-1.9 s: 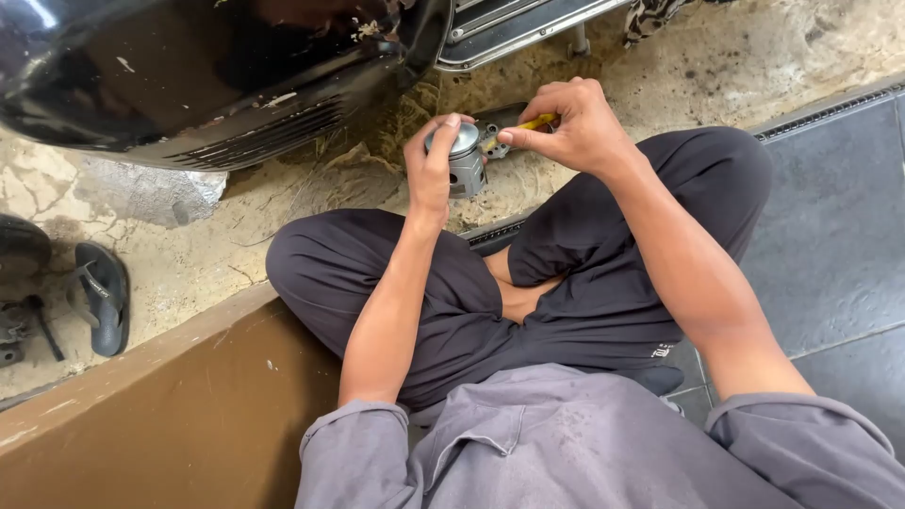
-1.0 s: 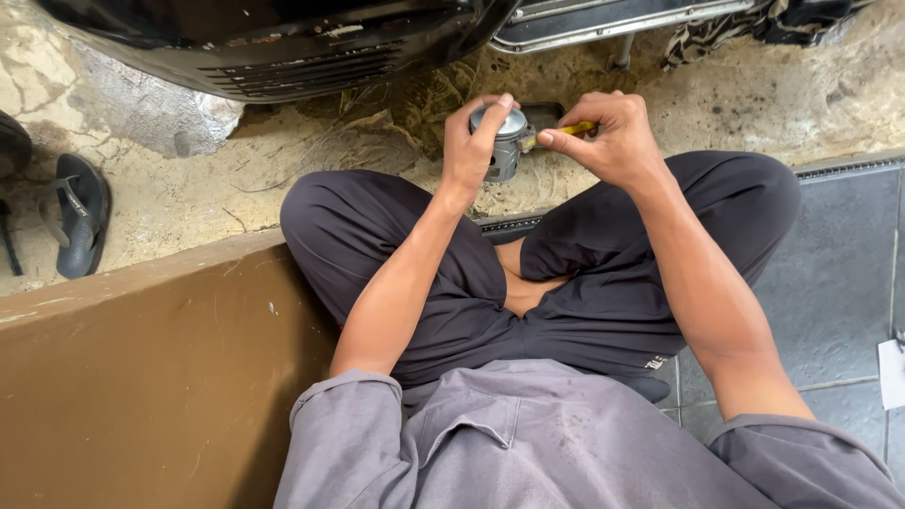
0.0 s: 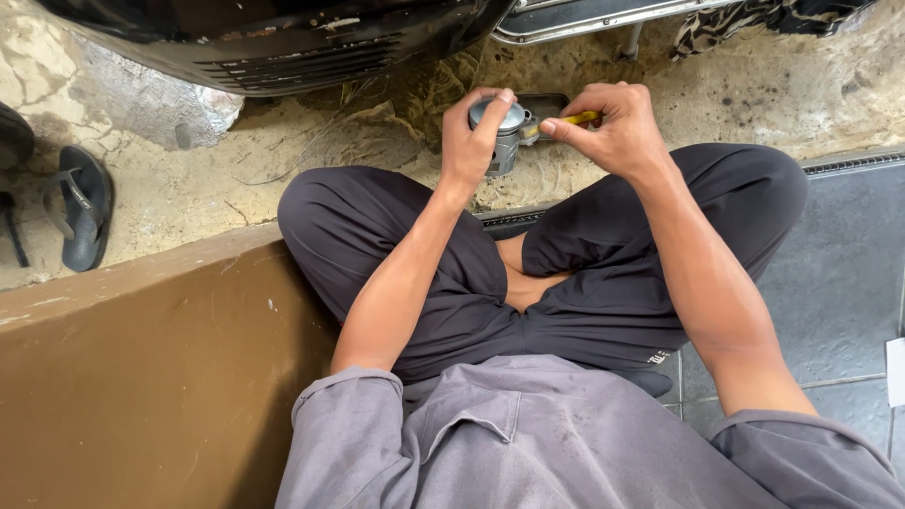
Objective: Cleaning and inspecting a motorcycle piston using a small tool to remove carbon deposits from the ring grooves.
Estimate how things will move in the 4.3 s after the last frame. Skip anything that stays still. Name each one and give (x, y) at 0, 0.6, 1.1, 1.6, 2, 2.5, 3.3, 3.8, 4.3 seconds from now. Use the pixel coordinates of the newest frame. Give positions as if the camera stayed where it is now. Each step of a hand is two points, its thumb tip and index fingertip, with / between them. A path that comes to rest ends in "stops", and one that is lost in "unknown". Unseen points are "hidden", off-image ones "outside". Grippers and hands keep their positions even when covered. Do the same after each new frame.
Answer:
left hand: (508, 101)/(515, 103) (509, 102)/(513, 104) (507, 104)/(515, 107) (507, 107)/(515, 111) (504, 106)/(517, 112) (503, 104)/(521, 116) (510, 110)/(521, 123) (514, 118)/(526, 126) (516, 117)/(528, 127)
right hand: (543, 126)/(560, 121) (537, 131)/(557, 125) (546, 124)/(563, 120) (537, 139)/(552, 132) (543, 127)/(561, 121) (533, 141)/(551, 135) (542, 142)/(560, 133) (541, 155)/(557, 142) (546, 146)/(561, 137)

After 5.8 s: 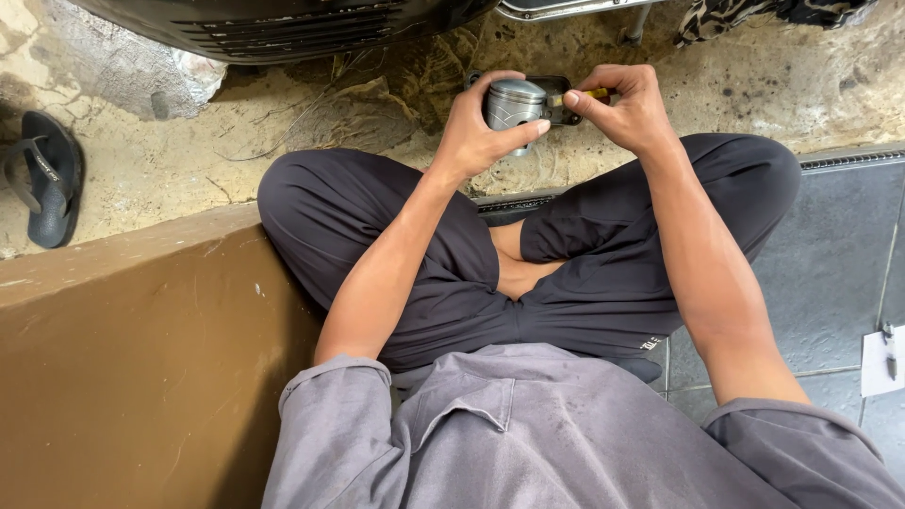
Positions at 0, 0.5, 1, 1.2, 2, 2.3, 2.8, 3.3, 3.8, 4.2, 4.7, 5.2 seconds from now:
small yellow-handled brush: (593, 95) (583, 99) (584, 97) (580, 99) (578, 102) (578, 101) (583, 96) (566, 119) (574, 99) (561, 118) (578, 93) (567, 105)
left hand: (541, 131)/(525, 82) (535, 127)/(506, 78) (534, 119)/(500, 72) (534, 119)/(498, 69) (530, 121)/(492, 76) (530, 117)/(491, 72) (506, 72)/(515, 77) (500, 70)/(516, 90) (508, 71)/(524, 95) (501, 69)/(521, 90) (492, 65)/(512, 83) (493, 66)/(518, 84)
right hand: (566, 99)/(572, 98) (555, 103)/(567, 103) (556, 97)/(570, 100) (554, 101)/(567, 104) (549, 103)/(564, 106) (551, 101)/(565, 106) (553, 93)/(564, 106) (539, 127)/(552, 126) (544, 101)/(562, 111) (537, 129)/(546, 131) (547, 91)/(559, 101) (539, 107)/(554, 111)

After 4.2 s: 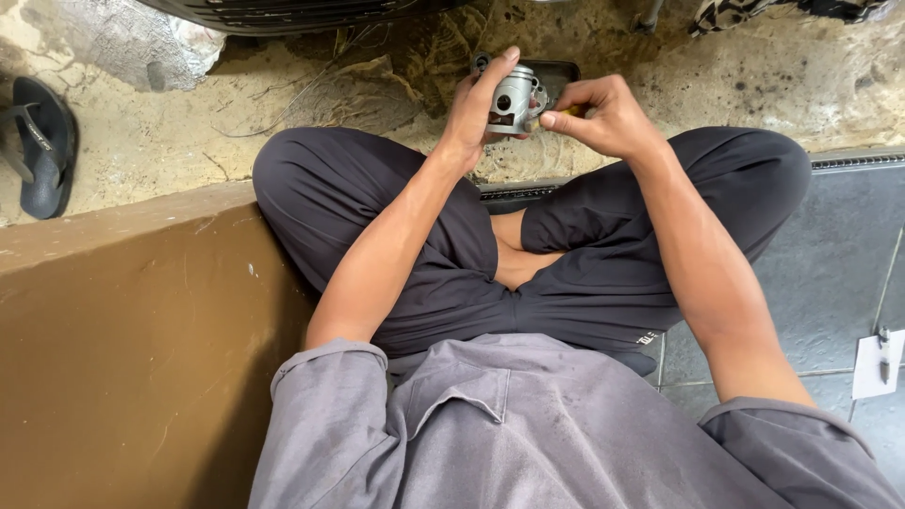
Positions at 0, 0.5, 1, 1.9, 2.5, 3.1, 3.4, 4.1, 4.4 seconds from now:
silver metal piston: (511, 100) (512, 87) (507, 92) (511, 94) (512, 95) (508, 98) (508, 94) (490, 81) (485, 78)
small yellow-handled brush: (570, 110) (588, 86) (577, 97) (592, 79) (581, 97) (578, 102) (583, 90) (552, 106) (525, 108)
left hand: (512, 57)/(531, 80) (503, 52)/(522, 73) (504, 54)/(528, 73) (513, 54)/(531, 69) (512, 55)/(527, 77) (506, 53)/(529, 72) (497, 48)/(532, 68) (490, 53)/(480, 44) (480, 47)/(465, 42)
right hand: (544, 121)/(554, 123) (557, 82)/(568, 93) (548, 98)/(563, 104) (562, 69)/(580, 93) (550, 95)/(565, 103) (545, 104)/(564, 112) (553, 88)/(569, 99) (541, 99)/(543, 120) (529, 112)/(528, 138)

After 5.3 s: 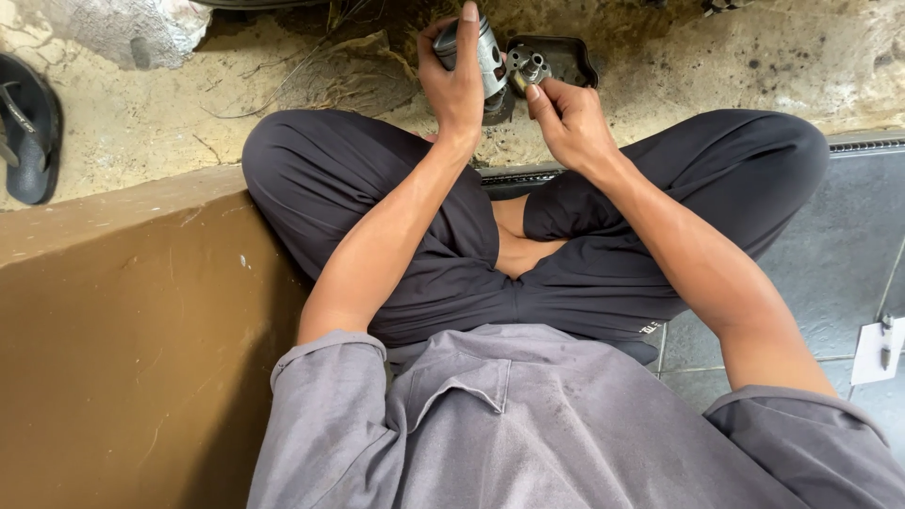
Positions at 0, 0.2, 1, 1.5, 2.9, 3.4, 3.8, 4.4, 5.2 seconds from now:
silver metal piston: (484, 59) (485, 65) (503, 79) (490, 71) (500, 73) (497, 79) (493, 78) (518, 81) (523, 77)
small yellow-handled brush: (527, 86) (528, 82) (564, 101) (607, 69) (556, 98) (532, 93) (539, 97) (556, 62) (586, 82)
left hand: (473, 26)/(460, 25) (477, 30)/(466, 28) (524, 52)/(507, 52) (502, 39)/(487, 38) (516, 42)/(502, 44) (515, 48)/(498, 53) (508, 42)/(491, 53) (517, 47)/(530, 60) (524, 34)/(532, 53)
right hand: (531, 91)/(535, 120) (533, 85)/(536, 113) (533, 105)/(545, 99) (580, 55)/(584, 65) (528, 90)/(542, 108) (536, 88)/(532, 128) (528, 95)/(533, 109) (561, 56)/(566, 73) (559, 70)/(562, 88)

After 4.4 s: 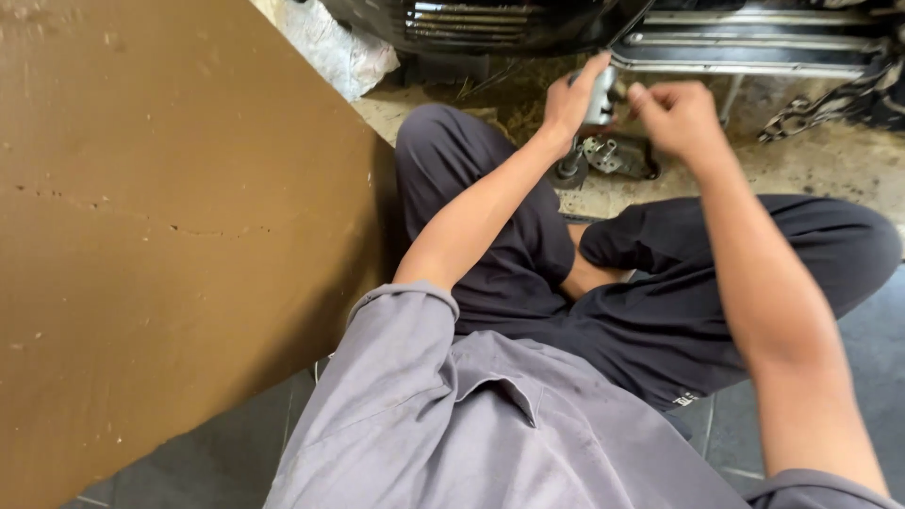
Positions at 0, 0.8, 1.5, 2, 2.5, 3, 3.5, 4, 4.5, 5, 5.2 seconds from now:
small yellow-handled brush: (631, 98) (657, 106) (632, 114) (624, 114) (616, 117) (636, 109) (628, 110) (616, 128) (624, 115) (626, 114) (632, 126)
right hand: (636, 91)/(638, 110) (635, 92)/(634, 111) (629, 110)/(631, 131) (631, 114)/(638, 141) (625, 116)/(632, 145) (630, 102)/(635, 132) (629, 105)/(627, 132) (615, 122)/(619, 145) (624, 109)/(626, 136) (623, 107)/(626, 133) (618, 118)/(625, 139)

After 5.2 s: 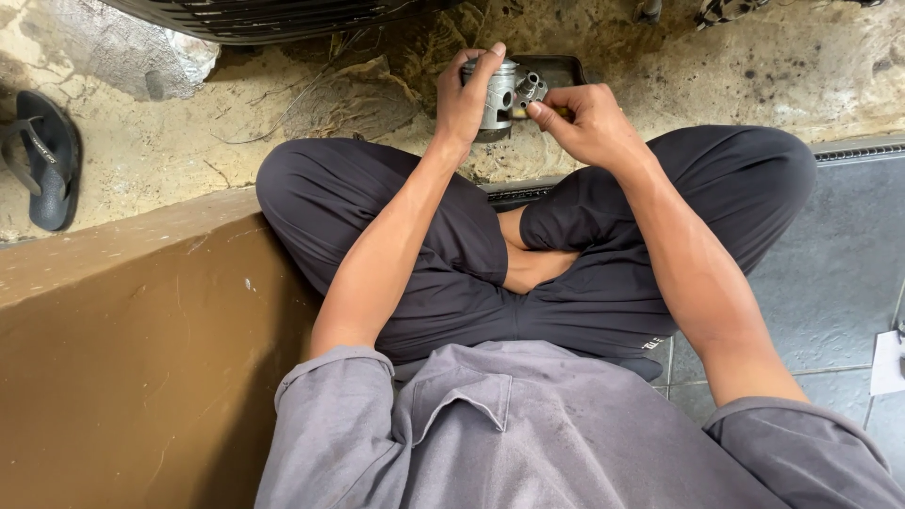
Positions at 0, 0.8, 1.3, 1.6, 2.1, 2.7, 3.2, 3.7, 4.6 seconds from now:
small yellow-handled brush: (549, 113) (549, 114) (555, 124) (544, 118) (542, 119) (552, 111) (553, 106) (552, 89) (551, 96)
left hand: (499, 55)/(501, 64) (499, 52)/(501, 62) (476, 43)/(491, 60) (477, 47)/(494, 62) (479, 48)/(498, 65) (483, 47)/(500, 64) (491, 52)/(500, 64) stops
right hand: (532, 108)/(543, 126) (530, 110)/(543, 129) (528, 125)/(540, 139) (528, 117)/(539, 135) (531, 117)/(540, 136) (533, 107)/(544, 128) (532, 101)/(546, 120) (545, 85)/(552, 110) (536, 92)/(548, 116)

